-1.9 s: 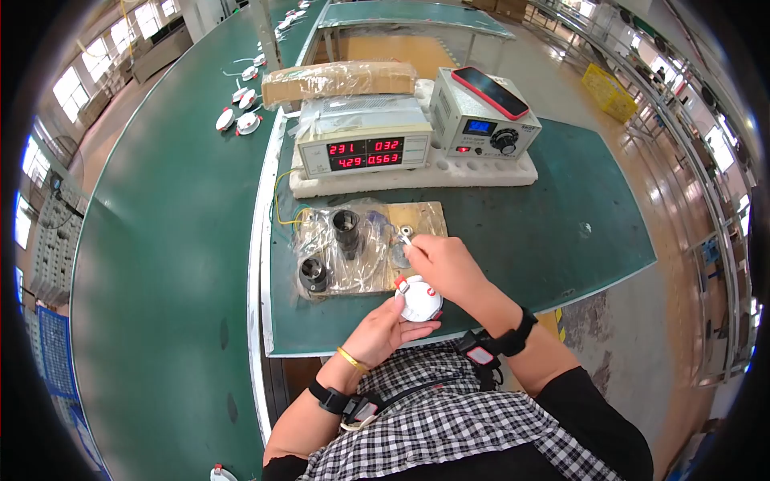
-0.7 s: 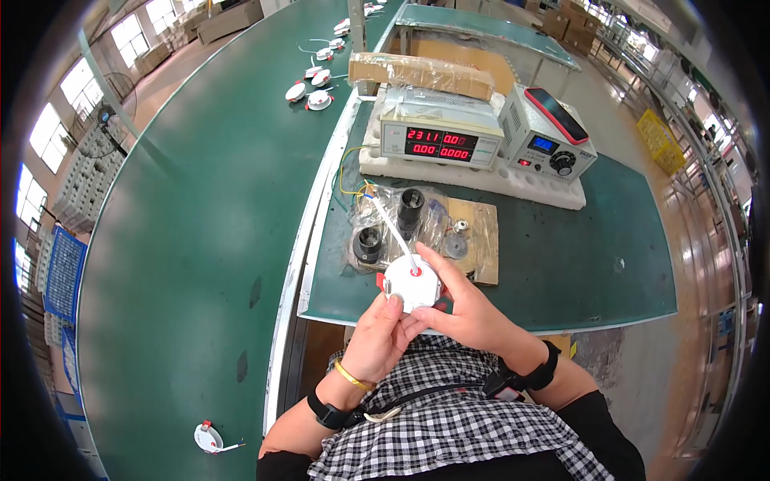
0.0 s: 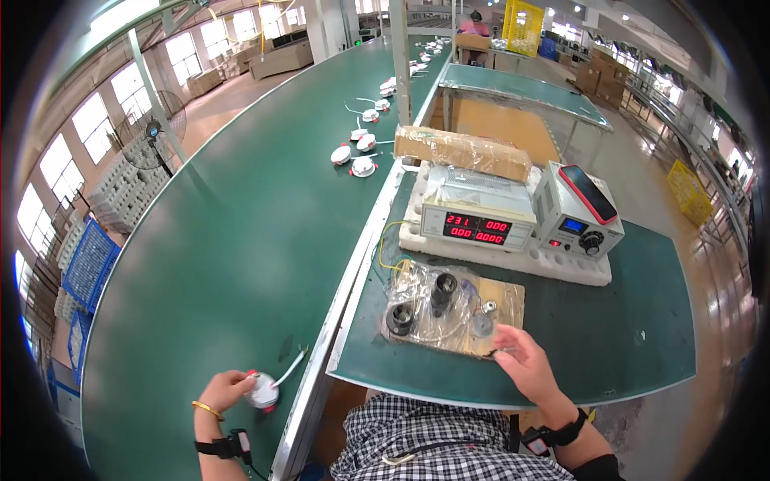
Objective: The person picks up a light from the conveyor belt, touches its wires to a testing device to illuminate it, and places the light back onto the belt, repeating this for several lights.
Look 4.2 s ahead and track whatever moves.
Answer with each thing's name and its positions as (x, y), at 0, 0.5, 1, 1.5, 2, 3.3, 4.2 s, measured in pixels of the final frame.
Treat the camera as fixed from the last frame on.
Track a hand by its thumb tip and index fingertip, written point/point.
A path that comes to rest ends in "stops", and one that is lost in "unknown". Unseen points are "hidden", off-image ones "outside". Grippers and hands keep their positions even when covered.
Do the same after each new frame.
round white downlight with red clips: (262, 391) (232, 399) stops
round white downlight with red clips: (362, 166) (362, 166) (345, 208) (493, 381) (490, 346) (484, 366) (484, 367)
left hand: (252, 383)/(248, 381) (354, 186)/(351, 194) (331, 179)/(328, 179) (470, 321)/(472, 315) (475, 378)/(470, 349) (480, 364)/(492, 367) (486, 373)/(491, 371)
right hand: (495, 359)/(497, 329) (533, 329)/(532, 315) (507, 308)/(503, 296) (485, 332)/(473, 336) (537, 302)/(523, 297) (499, 321)/(503, 326) (498, 322)/(501, 328)

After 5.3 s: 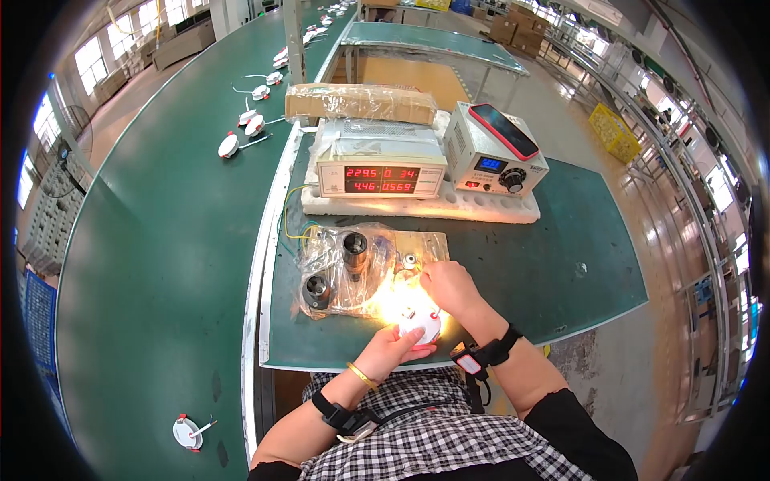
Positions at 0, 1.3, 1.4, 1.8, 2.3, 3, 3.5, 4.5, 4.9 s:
round white downlight with red clips: (419, 326) (399, 307) (395, 303) (393, 309) (343, 324) (187, 400) stops
round white downlight with red clips: (229, 146) (229, 146) (229, 146) (229, 146) (229, 146) (229, 146) (229, 146) (186, 266) (467, 379)
left hand: (421, 331)/(429, 328) (385, 313)/(408, 305) (377, 311)/(404, 302) (378, 326)/(396, 308) (321, 345)/(335, 321) (217, 198)/(210, 188) (211, 184)/(212, 175) (172, 271)/(174, 272) (397, 367)/(399, 356)

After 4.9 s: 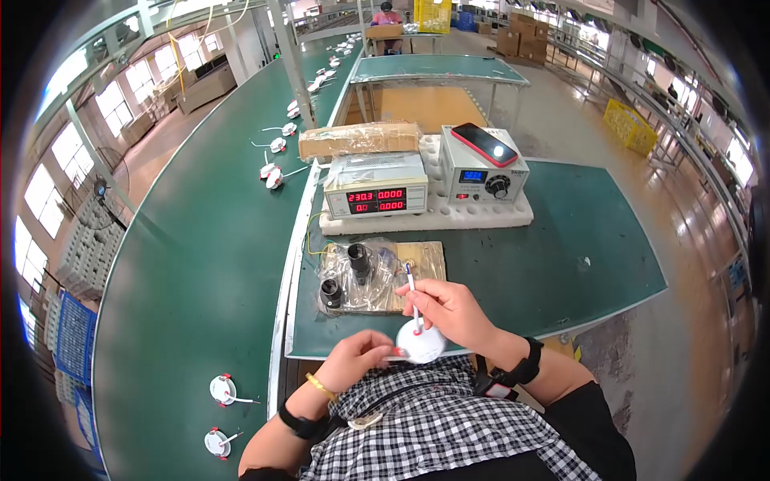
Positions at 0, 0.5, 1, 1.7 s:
round white downlight with red clips: (421, 342) (452, 336) (427, 309) (416, 320)
left hand: (383, 344)/(387, 337) (422, 294)/(430, 271) (428, 325)/(423, 307) (414, 323)/(419, 312)
right hand: (414, 298)/(400, 293) (444, 294)/(436, 293) (454, 269)/(442, 265) (418, 278)/(424, 285)

